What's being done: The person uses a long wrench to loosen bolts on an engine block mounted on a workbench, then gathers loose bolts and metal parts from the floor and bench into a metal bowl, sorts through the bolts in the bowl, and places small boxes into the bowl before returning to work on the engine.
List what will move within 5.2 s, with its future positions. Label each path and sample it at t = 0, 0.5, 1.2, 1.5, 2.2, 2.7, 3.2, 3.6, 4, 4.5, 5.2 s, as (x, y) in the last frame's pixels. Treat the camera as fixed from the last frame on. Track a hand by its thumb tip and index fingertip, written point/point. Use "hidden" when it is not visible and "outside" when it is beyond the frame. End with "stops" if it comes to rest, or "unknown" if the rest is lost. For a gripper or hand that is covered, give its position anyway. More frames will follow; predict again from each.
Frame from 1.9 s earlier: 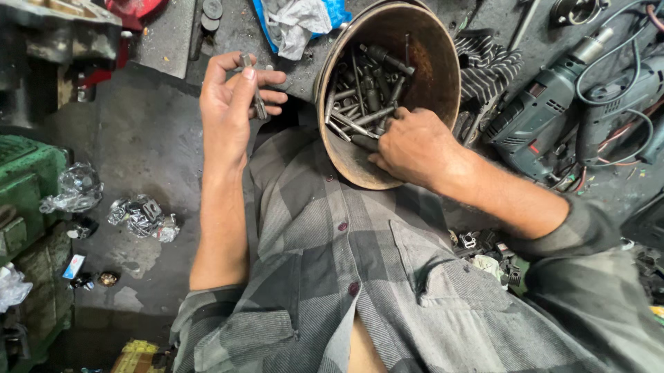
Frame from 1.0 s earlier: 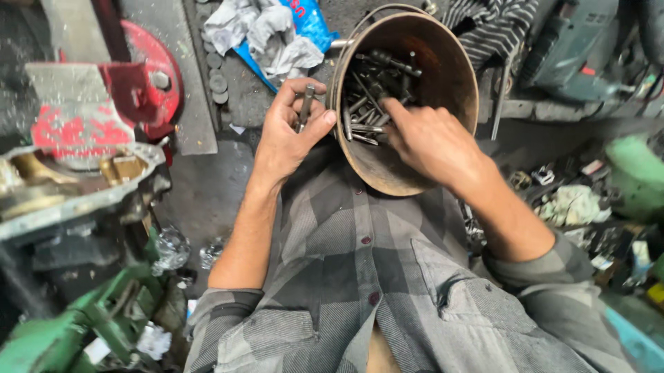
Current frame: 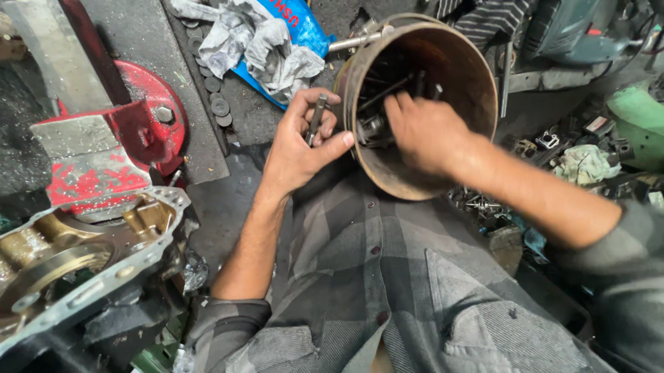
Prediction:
short steel thread tap: (315, 120) (302, 107) (314, 83) (316, 84) (320, 80) (323, 77) (297, 79) (275, 82) (269, 85) (266, 86) (256, 112)
bunch of sockets and long bolts: hidden hidden hidden hidden hidden hidden (395, 98) (478, 83) (524, 97) (507, 92) (494, 96)
left hand: (352, 140)/(335, 103) (342, 127)/(321, 84) (353, 99)/(333, 63) (355, 97)/(337, 66) (358, 94)/(339, 65) (361, 91)/(343, 61) (326, 79)/(330, 63) (282, 68)/(285, 58) (277, 66)/(279, 62) (267, 73)/(271, 52) (238, 97)/(216, 71)
right hand: (409, 144)/(396, 105) (388, 144)/(377, 106) (388, 136)/(378, 99) (397, 124)/(394, 97) (397, 124)/(385, 86) (401, 136)/(393, 99) (412, 136)/(398, 62) (479, 101)/(446, 63) (523, 110)/(476, 69) (514, 105)/(468, 72) (503, 106)/(463, 72)

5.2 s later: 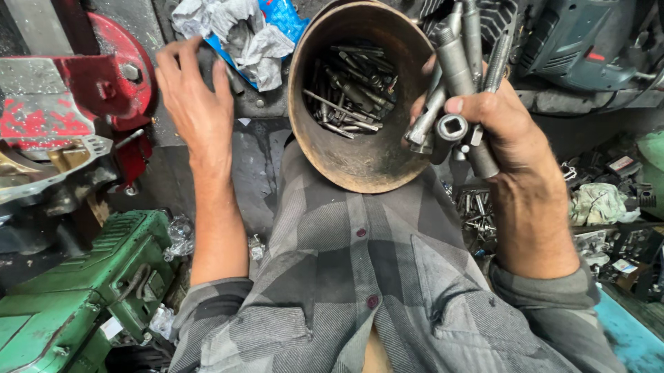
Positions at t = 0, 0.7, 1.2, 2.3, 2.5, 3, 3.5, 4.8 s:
bunch of sockets and long bolts: (456, 95) (567, 88) (542, 91) (536, 83) (541, 71) (537, 62) (539, 57) (551, 64)
small handful of dark metal tools: hidden hidden hidden hidden (356, 79) (342, 58) (411, 92) (394, 90)
left hand: (219, 65)/(196, 35) (359, 90)/(359, 88) (335, 107)/(335, 103) (357, 96)/(355, 94) (365, 90)/(357, 85) (353, 62)/(357, 58) (380, 108)/(378, 87) (387, 90)/(387, 82)
right hand: (459, 105)/(433, 67) (598, 76)/(552, 45) (572, 83)/(534, 53) (564, 71)/(528, 45) (567, 62)/(531, 37) (563, 47)/(524, 26) (565, 42)/(523, 21) (581, 54)/(538, 28)

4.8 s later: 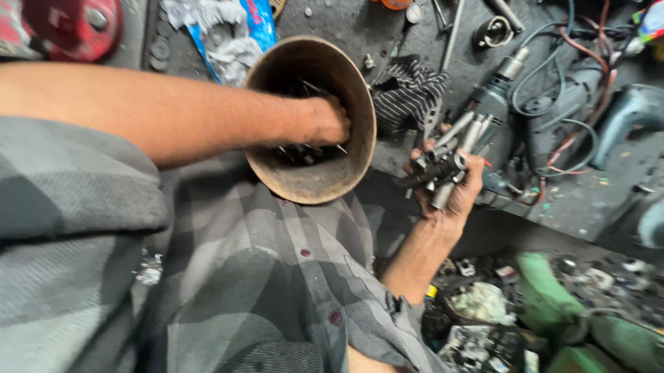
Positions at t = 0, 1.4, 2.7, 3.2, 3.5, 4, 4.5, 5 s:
short steel thread tap: hidden hidden hidden hidden (224, 66) (229, 70) outside hidden
bunch of sockets and long bolts: (449, 159) (345, 105) (295, 132) stops
short steel thread tap: hidden (212, 149) hidden (167, 35) (167, 35) hidden hidden hidden
crumpled white rag: (220, 33) (220, 33) (216, 22) (165, 82) (197, 155) (194, 165) (198, 147) (195, 126)
blue plastic packet: (255, 27) (255, 27) (264, 37) (228, 96) (231, 160) (224, 164) (229, 154) (230, 136)
left hand: (331, 140)/(333, 134) (186, 148)/(170, 133) (216, 43)/(194, 35) (180, 135)/(155, 126) (184, 186)/(174, 178) (177, 188)/(170, 180) (174, 167)/(169, 156) (169, 150)/(161, 140)
right hand: (466, 155)/(444, 130) (369, 136)/(361, 81) (303, 130)/(255, 59) (262, 35)/(243, 17) (249, 51)/(228, 43) (255, 62)/(231, 56) (185, 19)/outside (348, 117)/(333, 58)

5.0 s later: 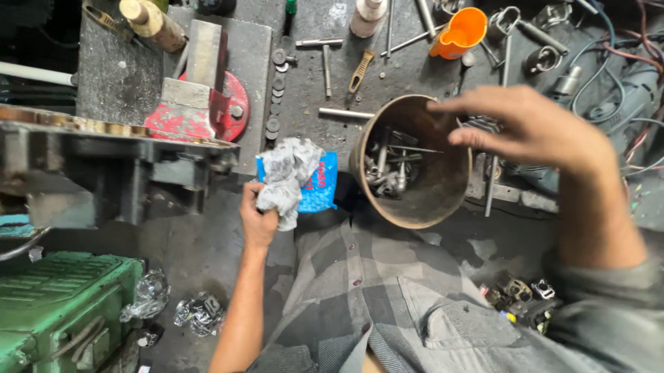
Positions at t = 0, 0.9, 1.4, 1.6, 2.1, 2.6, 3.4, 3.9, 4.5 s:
rusty metal bucket: (413, 162) (413, 162) (413, 162) (413, 162) (413, 162) (400, 127) (342, 243) (378, 213) (433, 188)
short steel thread tap: hidden hidden hidden (309, 80) (308, 173) (307, 242) (264, 284) (276, 301) (353, 237)
crumpled white rag: (285, 178) (491, 170) (501, 180) (501, 183) (389, 128) (389, 128) (389, 128) (389, 128) hidden
blue plastic packet: (314, 182) (461, 181) (471, 190) (470, 194) (404, 160) (404, 160) (404, 160) (404, 160) hidden
left hand: (272, 201)/(267, 193) (344, 133)/(356, 121) (252, 42)/(252, 9) (290, 72)/(291, 57) (303, 164)/(303, 152) (303, 226)/(304, 218) (264, 272)/(259, 266) (269, 296)/(276, 288) (340, 237)/(347, 230)
right hand: (454, 149)/(433, 109) (503, 186)/(525, 163) (521, 198)/(543, 175) (521, 197)/(543, 176) (459, 147)/(480, 112) (437, 101)/(428, 91) (379, 235)/(381, 202) (386, 219)/(400, 215) (420, 170)/(420, 164)

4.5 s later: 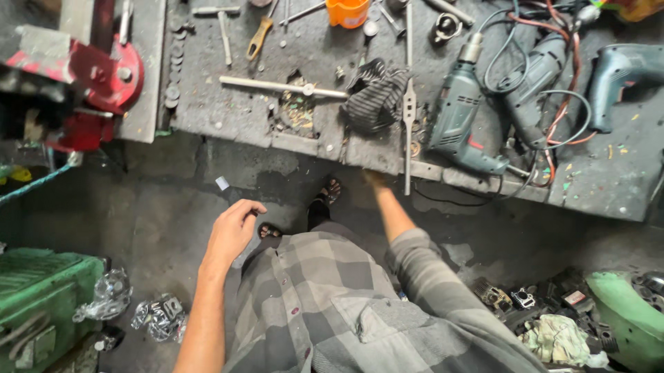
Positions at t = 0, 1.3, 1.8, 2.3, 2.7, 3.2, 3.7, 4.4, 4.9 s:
short steel thread tap: (126, 21) (126, 21) (139, 42) (203, 124) (211, 131) (233, 134) (247, 160) (144, 247) outside
long steel tap wrench: (409, 107) (409, 107) (409, 107) (409, 107) (413, 126) (412, 108) (432, 99) (195, 188) (53, 296)
left hand: (250, 216)/(259, 209) (211, 145)/(217, 135) (183, 116)/(202, 103) (206, 115)/(222, 129) (218, 127)/(219, 140) (242, 133)/(239, 146) (249, 160)/(258, 157) (189, 224)/(172, 221) (80, 327)/(45, 329)
right hand: (360, 159)/(363, 154) (155, 31)/(181, 40) (165, 63)/(179, 70) (277, 114)/(286, 116) (412, 149)/(429, 147) (407, 131)/(410, 132) (432, 111)/(414, 90) (228, 173)/(216, 183) (122, 273)/(117, 247)

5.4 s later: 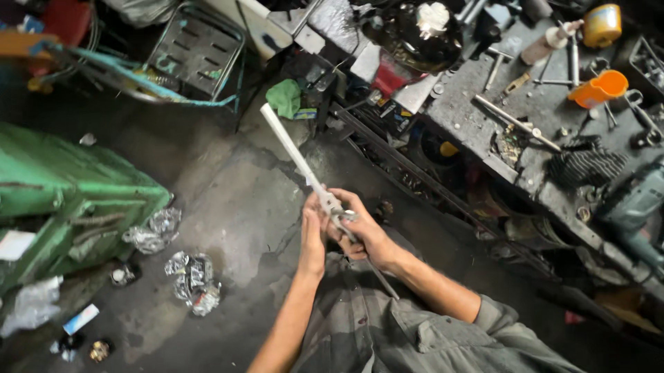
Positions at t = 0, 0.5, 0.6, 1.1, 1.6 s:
short steel thread tap: (343, 214) (314, 184) (273, 168) (282, 129) (278, 132)
long steel tap wrench: (331, 205) (310, 189) (282, 177) (281, 120) (279, 127)
left hand: (310, 209)/(321, 184) (286, 177)/(303, 172) (260, 162)/(277, 159) (264, 110)/(275, 108) (264, 117)/(274, 113)
right hand: (344, 223)/(333, 194) (330, 207)/(318, 175) (333, 184)/(320, 160) outside outside

